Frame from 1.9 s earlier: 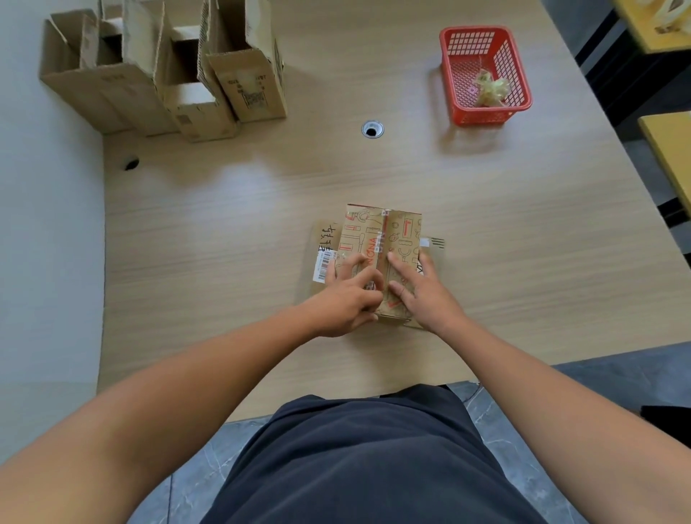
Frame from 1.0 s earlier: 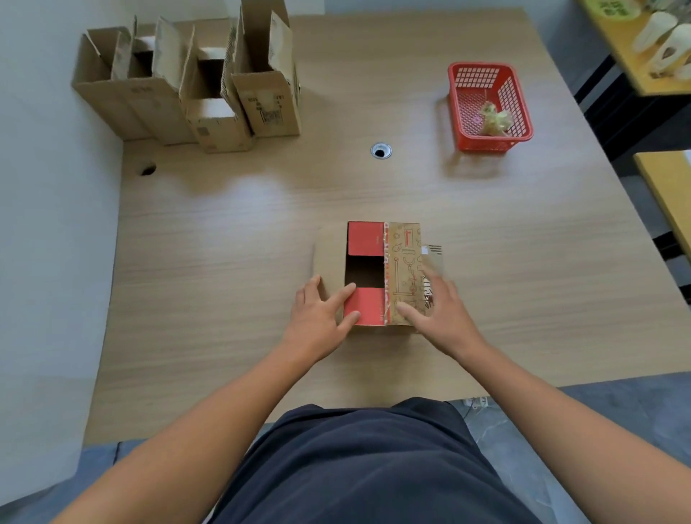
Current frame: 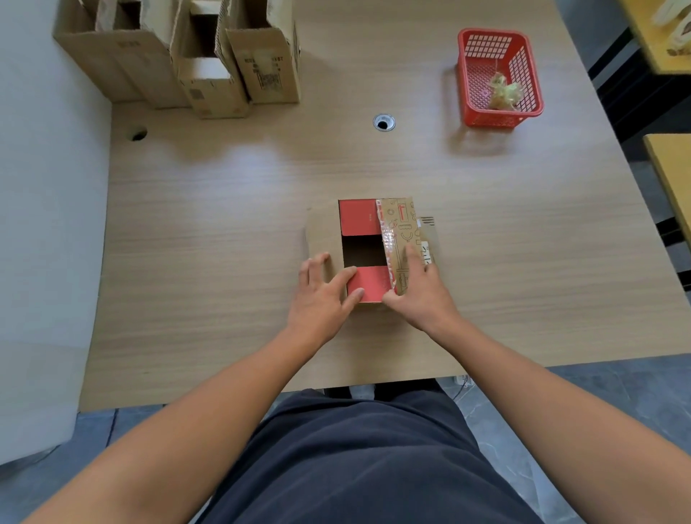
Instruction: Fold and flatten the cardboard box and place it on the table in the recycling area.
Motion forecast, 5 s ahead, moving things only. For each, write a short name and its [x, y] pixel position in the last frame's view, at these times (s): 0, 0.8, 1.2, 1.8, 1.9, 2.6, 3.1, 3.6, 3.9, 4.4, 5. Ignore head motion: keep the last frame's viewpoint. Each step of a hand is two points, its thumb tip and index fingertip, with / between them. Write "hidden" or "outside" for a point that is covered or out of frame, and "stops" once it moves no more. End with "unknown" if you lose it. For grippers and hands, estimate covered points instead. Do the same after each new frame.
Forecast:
cardboard box with red flaps: [375, 251] [351, 296] [365, 297] [387, 243] [386, 243] [387, 247] [381, 256] [383, 267] [384, 271] [382, 270] [376, 267]
left hand: [359, 289]/[350, 268] [335, 247]/[332, 217] [326, 291]/[325, 239] [360, 270]/[329, 255] [357, 269]/[331, 255] [389, 246]/[382, 228] [383, 201]/[370, 203] [372, 199]/[366, 208] [362, 206]/[361, 215] [346, 198]/[352, 208] [331, 197]/[365, 204]
right hand: [385, 291]/[412, 242] [405, 294]/[406, 259] [409, 279]/[420, 244] [369, 302]/[379, 263] [372, 301]/[378, 263] [406, 298]/[396, 267] [388, 220]/[399, 186] [381, 236]/[388, 208] [379, 244]/[383, 215] [373, 241]/[372, 215] [377, 226]/[374, 208]

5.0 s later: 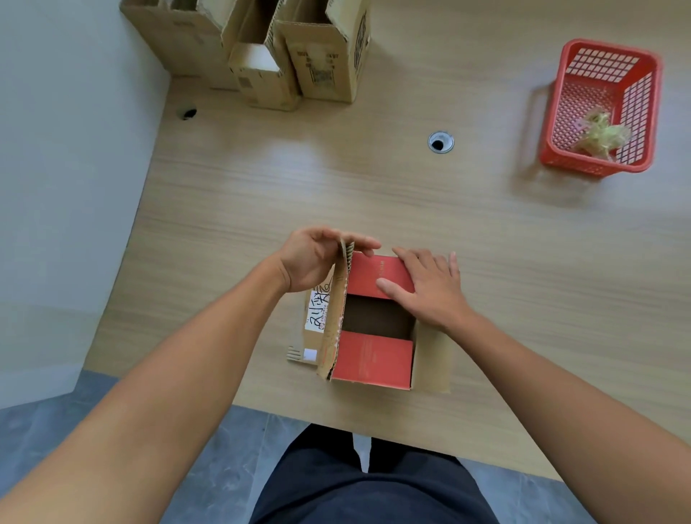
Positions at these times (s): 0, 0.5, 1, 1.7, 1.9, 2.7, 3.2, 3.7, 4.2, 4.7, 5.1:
cardboard box with red flaps: [373, 321] [367, 322] [367, 327] [367, 328] [366, 327] [346, 328] [341, 327] [338, 330] [339, 333] [337, 335] [341, 338]
left hand: [341, 234]/[378, 249] [372, 257]/[374, 252] [362, 271]/[359, 270] [359, 300]/[356, 300] [347, 330]/[345, 331] [336, 325]/[338, 295] [320, 343]/[322, 341] [295, 368]/[301, 356] [299, 364]/[301, 360] [294, 361]/[296, 361] [293, 369]/[312, 328]
right hand: [383, 278]/[394, 248] [380, 277]/[391, 250] [377, 291]/[380, 251] [378, 294]/[372, 259] [378, 297]/[373, 259] [351, 304]/[377, 266] [357, 299]/[378, 266] [354, 301]/[377, 267] [351, 302]/[376, 267] [340, 307]/[374, 269] [339, 310]/[372, 268]

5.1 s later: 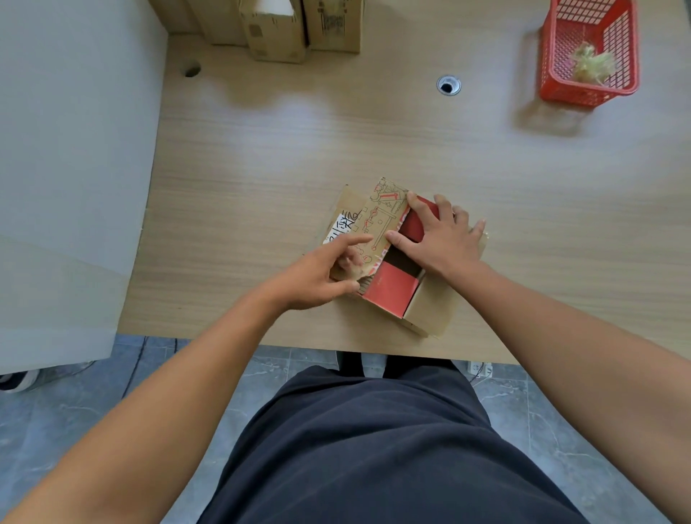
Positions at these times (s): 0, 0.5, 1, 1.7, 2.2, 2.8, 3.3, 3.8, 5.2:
cardboard box with red flaps: [395, 256] [396, 256] [395, 257] [392, 257] [397, 260] [471, 238] [581, 203] [603, 180] [488, 226]
piece of clear tape: hidden hidden hidden [363, 291] [361, 297] [461, 147] [631, 55] [631, 49] hidden
left hand: [357, 286]/[373, 243] [379, 262]/[375, 252] [375, 261]/[371, 259] [356, 294]/[362, 245] [358, 315]/[358, 312] [449, 157]/[467, 145] [630, 61]/[625, 46] [615, 43]/[620, 41] [484, 216]/[470, 180]
right hand: [388, 232]/[411, 195] [388, 235]/[411, 196] [389, 234]/[412, 196] [387, 234]/[412, 197] [392, 237]/[415, 197] [478, 206]/[506, 174] [602, 170]/[630, 144] [621, 151]/[640, 122] [502, 232]/[529, 194]

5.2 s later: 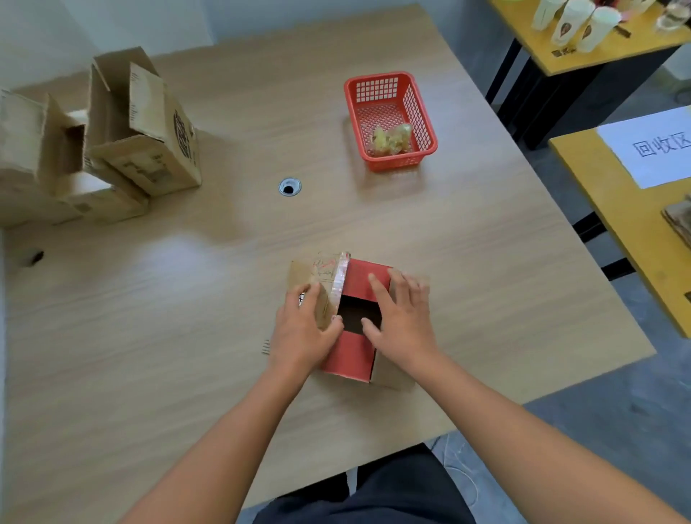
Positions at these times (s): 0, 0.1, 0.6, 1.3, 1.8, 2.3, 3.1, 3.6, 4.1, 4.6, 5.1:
cardboard box with red flaps: [348, 321] [346, 330] [337, 353] [333, 328] [339, 338] [323, 377] [301, 367] [287, 363] [285, 370] [278, 376] [293, 381]
left hand: [338, 316]/[316, 284] [318, 317]/[313, 294] [264, 351]/[280, 321] [255, 354]/[221, 322] [282, 411]/[302, 393] [277, 416]/[245, 406] [239, 381]/[215, 374] [206, 356]/[185, 366] [254, 368]/[220, 343] [264, 404]/[210, 369] [260, 403]/[216, 383]
right hand: [363, 321]/[373, 276] [355, 333]/[365, 287] [356, 314]/[361, 286] [401, 278]/[389, 278] [429, 303]/[412, 303] [354, 353]/[353, 313] [357, 308]/[357, 302] [348, 323]/[342, 288] [313, 351]/[325, 310] [304, 385]/[322, 333] [336, 370]/[357, 337]

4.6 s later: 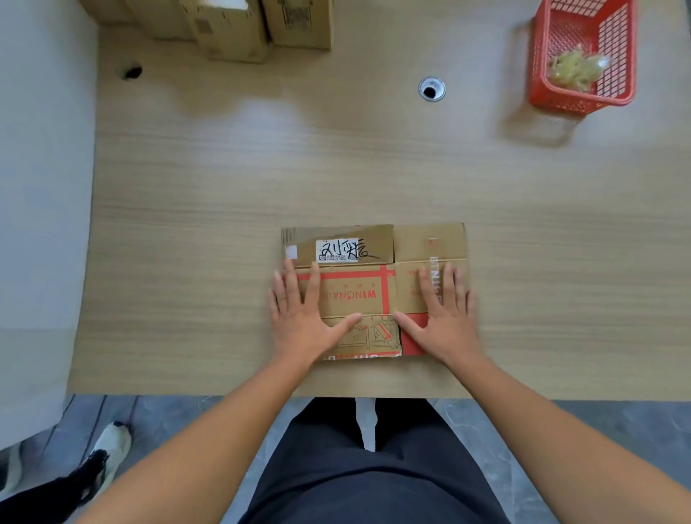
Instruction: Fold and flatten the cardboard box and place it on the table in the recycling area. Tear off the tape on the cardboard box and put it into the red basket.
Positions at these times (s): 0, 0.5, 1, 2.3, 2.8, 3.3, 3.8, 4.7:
cardboard box with red flaps: [376, 292] [389, 308] outside outside outside outside outside outside
left hand: [359, 314]/[309, 261] [351, 311]/[310, 276] [579, 347]/[560, 285] outside outside outside outside outside
right hand: [398, 310]/[428, 265] [432, 306]/[460, 282] [688, 398]/outside outside outside outside outside outside

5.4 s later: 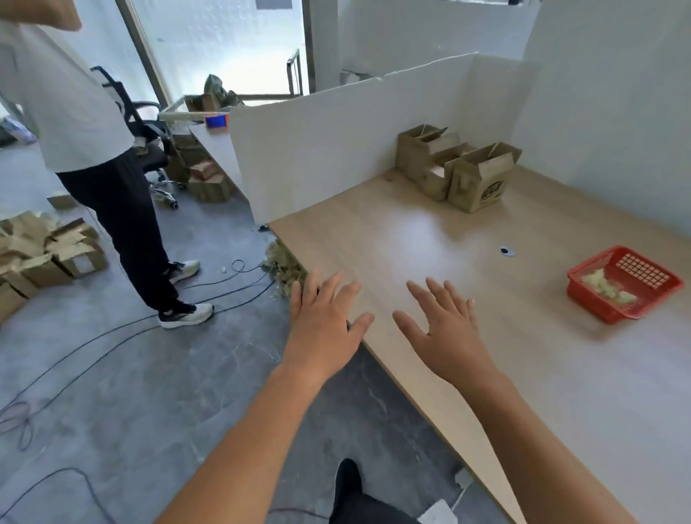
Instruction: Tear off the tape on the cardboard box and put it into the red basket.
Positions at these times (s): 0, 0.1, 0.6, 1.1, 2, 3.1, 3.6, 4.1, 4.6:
narrow cardboard box with black print: [482, 177] [482, 177] [482, 177] [482, 177] [476, 192] [424, 249] [426, 263] stops
left hand: [368, 308]/[357, 278] [376, 277]/[366, 251] [437, 192]/[433, 176] [457, 144]/[455, 139] [463, 168]/[463, 168] [418, 181]/[426, 202] [417, 230]/[412, 226] [418, 225]/[422, 215] [405, 233]/[415, 222]
right hand: [400, 311]/[410, 280] [402, 280]/[413, 256] [463, 198]/[481, 188] [483, 154]/[502, 150] [480, 177]/[484, 179] [463, 214]/[456, 217] [432, 234]/[453, 237] [436, 234]/[452, 223] [421, 231]/[453, 224]

